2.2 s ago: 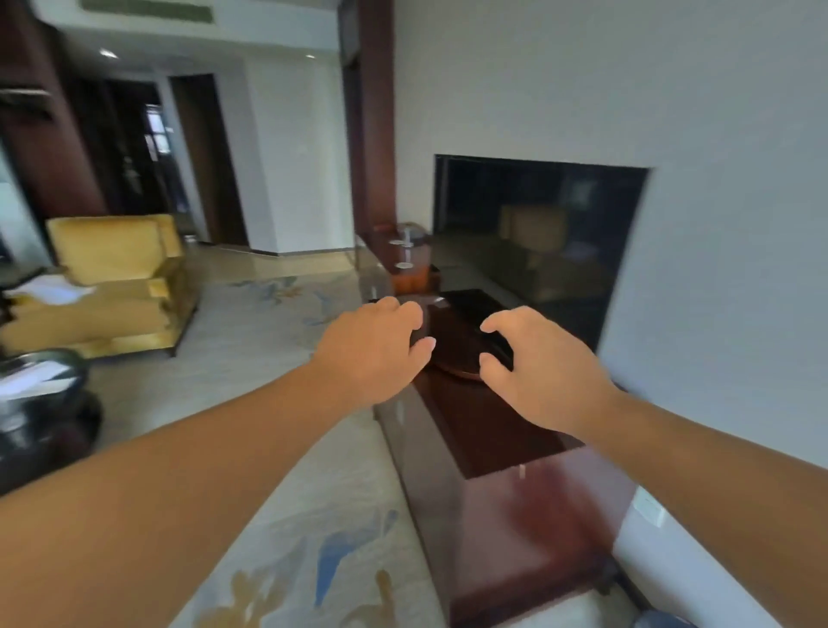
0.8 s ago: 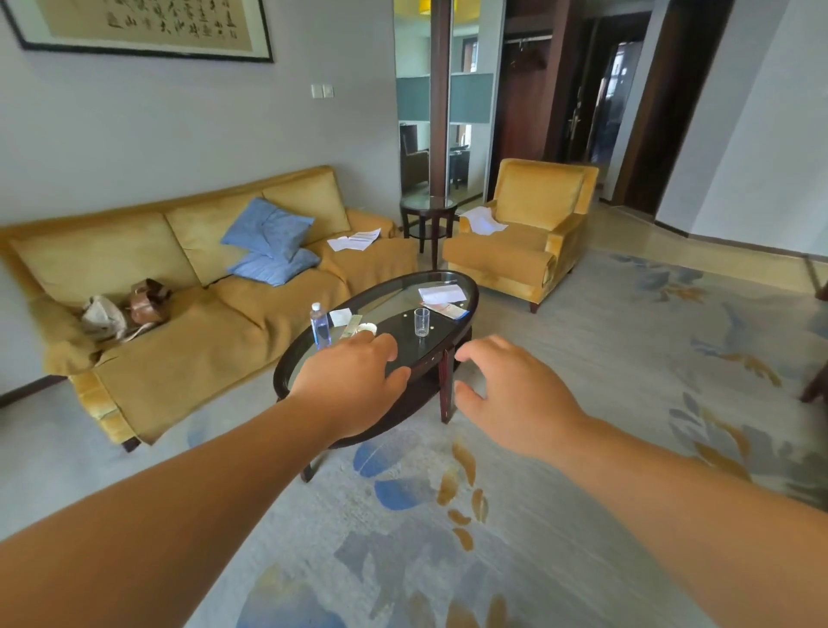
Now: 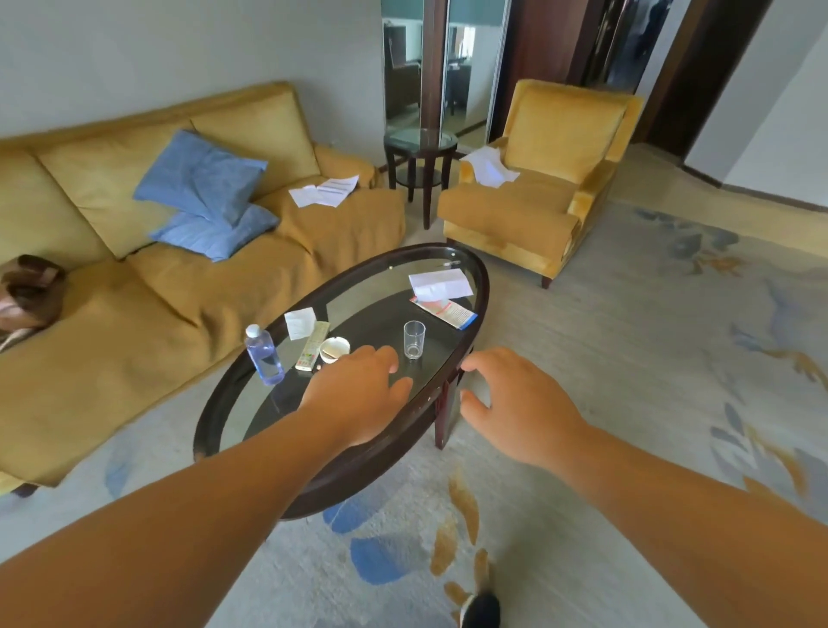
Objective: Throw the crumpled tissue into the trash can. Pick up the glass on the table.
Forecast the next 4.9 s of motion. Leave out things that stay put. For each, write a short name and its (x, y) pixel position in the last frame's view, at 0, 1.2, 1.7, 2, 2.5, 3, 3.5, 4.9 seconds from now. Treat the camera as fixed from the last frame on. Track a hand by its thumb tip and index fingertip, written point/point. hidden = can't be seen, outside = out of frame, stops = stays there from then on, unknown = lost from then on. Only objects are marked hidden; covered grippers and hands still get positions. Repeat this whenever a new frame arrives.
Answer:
clear drinking glass: (414, 341) (414, 341) (413, 340) (415, 335) (499, 239) (729, 176) outside outside
left hand: (409, 371)/(394, 364) (421, 349)/(399, 335) (425, 346)/(410, 333) (425, 339)/(411, 329) (509, 252)/(504, 233) (740, 187)/(728, 175) outside outside
right hand: (461, 382)/(458, 354) (433, 333)/(438, 323) (430, 337)/(435, 327) (435, 328)/(441, 319) (526, 243)/(536, 233) (761, 192)/(774, 183) outside outside

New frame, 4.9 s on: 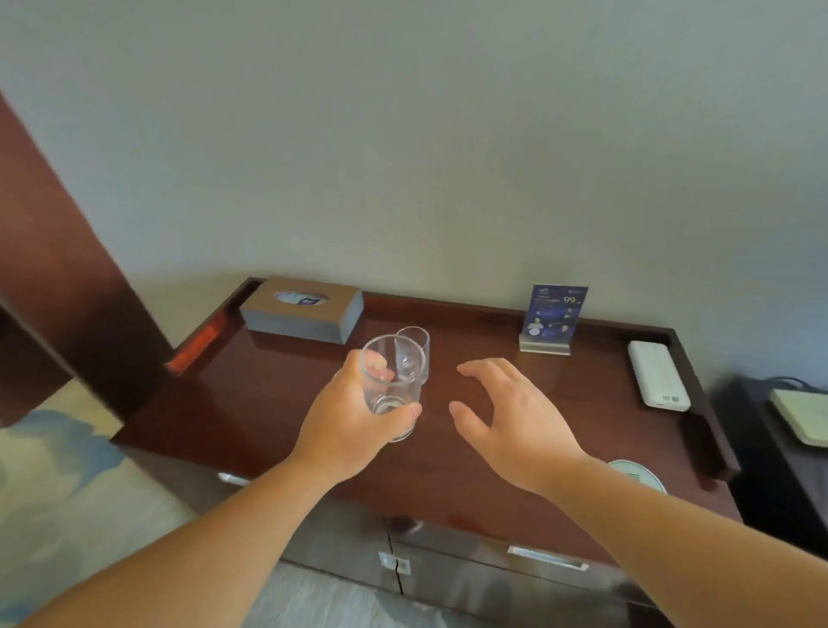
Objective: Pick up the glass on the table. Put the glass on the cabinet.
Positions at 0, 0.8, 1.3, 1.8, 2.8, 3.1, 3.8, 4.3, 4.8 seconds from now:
clear drinking glass: (392, 385) (388, 403) (392, 408) stops
round white coaster with green logo: (354, 382) (354, 382) (354, 382) (354, 382) (376, 317) (398, 314) (401, 325) (404, 322) (408, 322)
left hand: (418, 408)/(391, 373) (403, 430)/(395, 387) (404, 435)/(398, 392) (344, 389)/(323, 386) (357, 315)/(365, 308) (382, 310)/(390, 303) (385, 321)/(388, 316) (390, 313)/(394, 311) (408, 343)/(397, 324)
right hand: (450, 400)/(456, 363) (431, 390)/(442, 370) (430, 390)/(439, 370) (434, 376)/(442, 357) (453, 330)/(456, 312) (468, 333)/(476, 318) (472, 337)/(482, 324) (494, 344)/(506, 330) (487, 351)/(496, 336)

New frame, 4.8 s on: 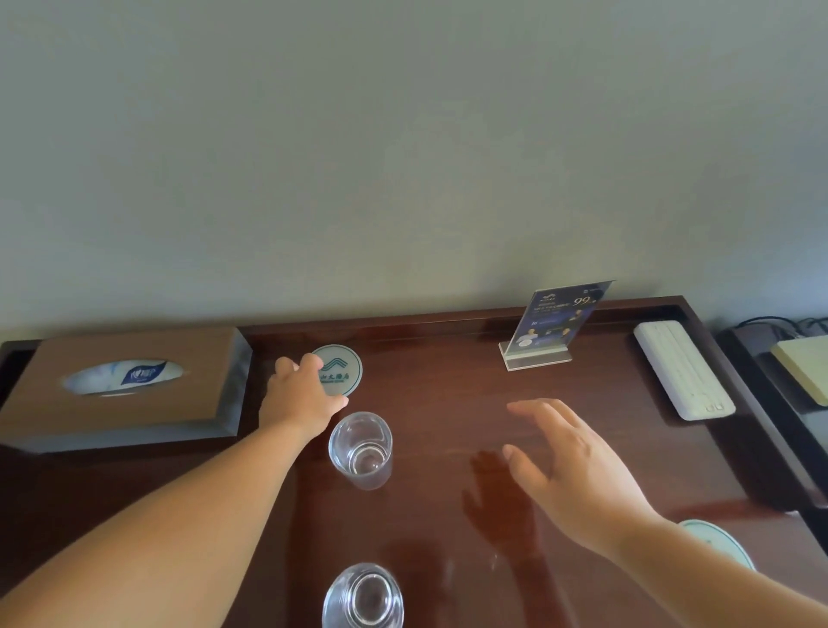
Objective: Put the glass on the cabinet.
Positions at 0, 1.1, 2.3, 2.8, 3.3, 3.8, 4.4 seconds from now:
round white coaster with green logo: (718, 544) (718, 544) (718, 544) (692, 518) (509, 417) (439, 371) (428, 365)
left hand: (346, 397)/(318, 365) (573, 347)/(560, 334) (675, 511)/(662, 501) (664, 488)/(651, 478) (477, 397)/(467, 383) (365, 354)/(360, 348) (346, 357)/(346, 352)
right hand: (504, 445)/(503, 403) (679, 457)/(669, 403) (718, 584)/(751, 550) (734, 507)/(727, 493) (545, 417)/(536, 400) (469, 372)/(463, 356) (428, 392)/(445, 343)

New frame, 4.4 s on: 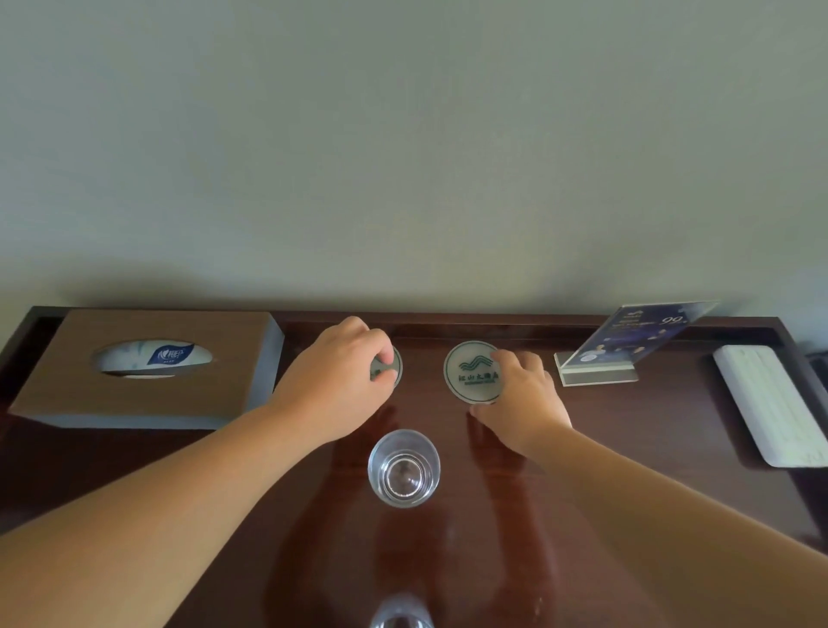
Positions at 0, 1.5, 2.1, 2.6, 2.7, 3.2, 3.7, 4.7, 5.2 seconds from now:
clear drinking glass: (402, 614) (402, 614) (402, 614) (402, 614) (402, 614) outside outside (358, 383) (367, 337)
clear drinking glass: (404, 469) (404, 469) (404, 469) (404, 469) (406, 468) (407, 461) (414, 471) (541, 374) (492, 340)
left hand: (391, 363)/(390, 356) (324, 588)/(322, 549) outside/(326, 613) outside/(370, 602) outside/(379, 600) outside/(393, 613) outside/(397, 617) (398, 413)/(355, 359) (389, 358)/(361, 310)
right hand: (473, 404)/(495, 349) (471, 526)/(463, 450) (433, 546)/(450, 445) (384, 547)/(412, 428) (381, 537)/(405, 433) (380, 509)/(403, 430) (390, 516)/(410, 442) (517, 396)/(549, 341) (464, 356)/(496, 312)

